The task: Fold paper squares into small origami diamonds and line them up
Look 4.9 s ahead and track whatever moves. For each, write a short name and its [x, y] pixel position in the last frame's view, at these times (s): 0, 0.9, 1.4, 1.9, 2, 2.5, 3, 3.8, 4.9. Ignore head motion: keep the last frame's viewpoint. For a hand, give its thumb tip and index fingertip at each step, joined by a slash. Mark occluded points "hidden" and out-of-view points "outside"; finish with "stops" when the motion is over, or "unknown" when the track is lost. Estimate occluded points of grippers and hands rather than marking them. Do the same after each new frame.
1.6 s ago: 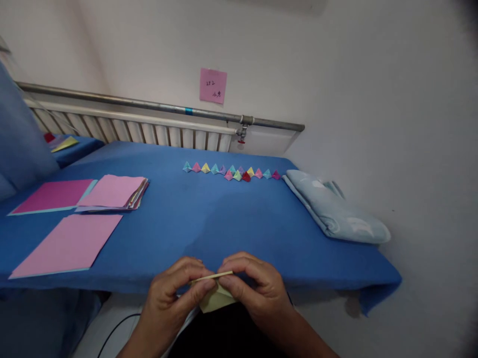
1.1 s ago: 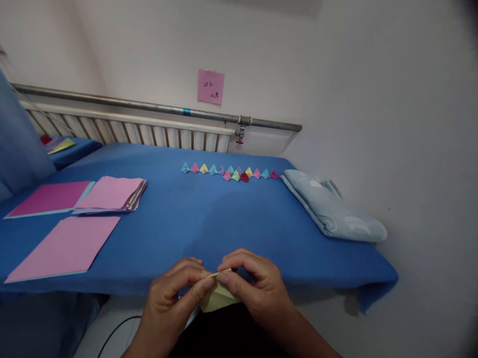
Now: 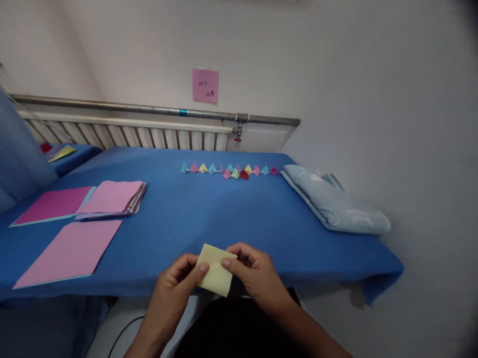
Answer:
yellow folded origami paper: [215, 270] [214, 250] [214, 249] [214, 246] [214, 245] [214, 246] stops
left hand: [208, 262]/[209, 268] [210, 258]/[207, 279] [211, 258]/[211, 272] [209, 256]/[205, 276] [209, 254]/[207, 271] [208, 254]/[212, 250] stops
right hand: [223, 258]/[224, 260] [217, 263]/[217, 271] [217, 264]/[214, 268] [219, 260]/[219, 268] [221, 257]/[220, 266] [225, 252]/[226, 263] [226, 252]/[217, 242] [211, 282]/[213, 244] [219, 281]/[212, 240]

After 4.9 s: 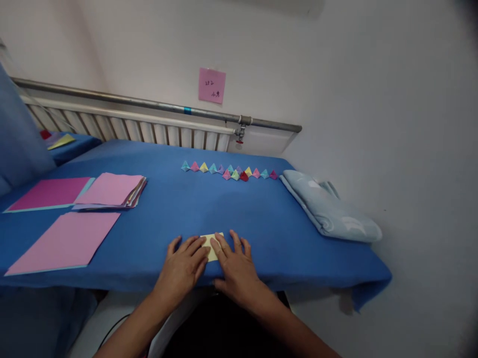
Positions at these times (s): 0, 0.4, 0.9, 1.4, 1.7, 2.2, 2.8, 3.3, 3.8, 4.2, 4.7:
yellow folded origami paper: [212, 248] [213, 248] [212, 249] [216, 271] [219, 269] [221, 269] [214, 262] [216, 252] [217, 250] [217, 256] [216, 255]
left hand: [203, 255]/[211, 249] [206, 262]/[211, 249] [206, 271]/[208, 252] [204, 267]/[209, 272] [204, 252]/[205, 268] [205, 261]/[207, 260] [200, 249]/[201, 260] [214, 258]/[210, 276] [193, 255]/[206, 247] [203, 264]/[216, 260] [210, 266]/[213, 258]
right hand: [215, 279]/[210, 239] [217, 278]/[211, 237] [216, 278]/[211, 240] [223, 262]/[217, 257] [222, 250]/[221, 257] [226, 246]/[225, 259] [220, 256]/[223, 263] [225, 256]/[225, 243] [226, 249]/[221, 235] [229, 248]/[224, 237] [226, 265]/[219, 258]

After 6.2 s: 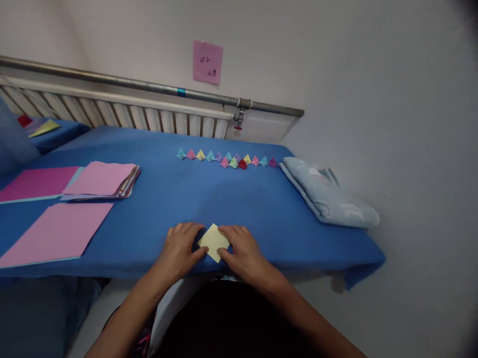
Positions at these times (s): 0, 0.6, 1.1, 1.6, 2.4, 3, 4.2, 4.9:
left hand: [204, 244]/[206, 228] [204, 240]/[205, 244] [196, 245]/[203, 241] [208, 264]/[214, 251] [208, 260]/[213, 246] [207, 260]/[212, 246] [207, 254]/[210, 255] [202, 246]/[201, 251]
right hand: [221, 246]/[215, 230] [228, 241]/[222, 239] [233, 243]/[223, 241] [227, 265]/[220, 253] [227, 262]/[221, 254] [227, 262]/[221, 254] [228, 254]/[222, 248] [227, 239]/[226, 245]

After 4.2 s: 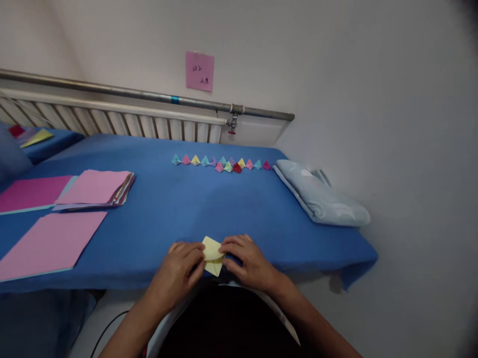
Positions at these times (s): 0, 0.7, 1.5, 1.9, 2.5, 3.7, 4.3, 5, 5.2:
left hand: [203, 258]/[206, 260] [198, 251]/[197, 256] [197, 248]/[196, 254] [197, 248]/[196, 255] [195, 251]/[193, 251] [197, 260]/[212, 257] [207, 269]/[211, 257] [203, 266]/[209, 256] [202, 256]/[206, 255]
right hand: [224, 258]/[217, 252] [222, 243]/[221, 249] [223, 242]/[225, 249] [222, 242]/[224, 248] [220, 244]/[228, 246] [221, 275]/[218, 264] [220, 269]/[218, 263] [214, 257]/[210, 258] [213, 253]/[209, 253]

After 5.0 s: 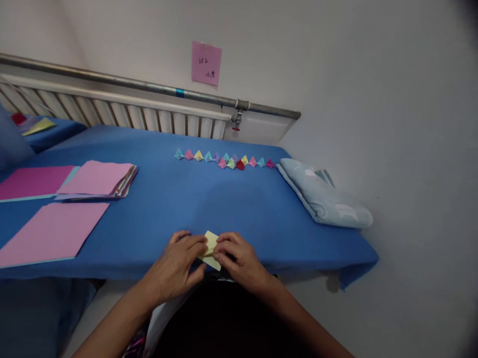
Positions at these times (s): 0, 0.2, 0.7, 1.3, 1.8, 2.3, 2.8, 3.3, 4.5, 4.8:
left hand: [204, 261]/[211, 252] [203, 252]/[208, 251] [202, 249]/[206, 252] [200, 246]/[199, 252] [199, 244]/[195, 252] [198, 245]/[195, 251] [199, 246]/[202, 245] [199, 260]/[206, 249] [194, 265]/[199, 271] [203, 266]/[207, 268]
right hand: [215, 253]/[212, 254] [214, 250]/[211, 249] [214, 247]/[210, 249] [213, 245]/[212, 249] [213, 244]/[214, 248] [215, 244]/[215, 248] [212, 245]/[203, 243] [210, 250]/[204, 239] [226, 262]/[229, 273] [215, 256]/[211, 253]

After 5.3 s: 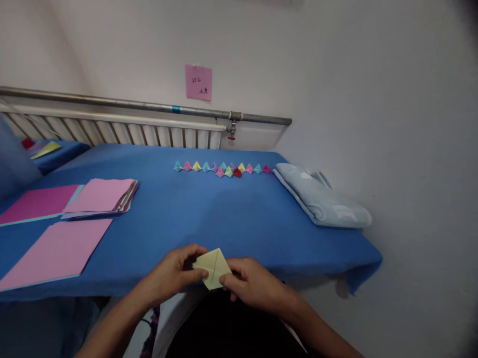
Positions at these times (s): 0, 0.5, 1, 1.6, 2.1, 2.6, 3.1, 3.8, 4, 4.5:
yellow folded origami paper: [213, 268] [210, 245] [212, 254] [211, 258] [212, 251] stops
left hand: [206, 270]/[212, 257] [211, 254]/[211, 244] [202, 255]/[212, 255] [199, 266]/[208, 260] [199, 258]/[204, 258] [200, 248]/[199, 254] [200, 248]/[197, 254] [200, 247]/[197, 252] [200, 247]/[198, 251] [203, 248]/[208, 251]
right hand: [223, 276]/[222, 285] [217, 252]/[218, 259] [223, 248]/[216, 246] [222, 267]/[220, 260] [224, 257]/[221, 260] [223, 252]/[225, 258] stops

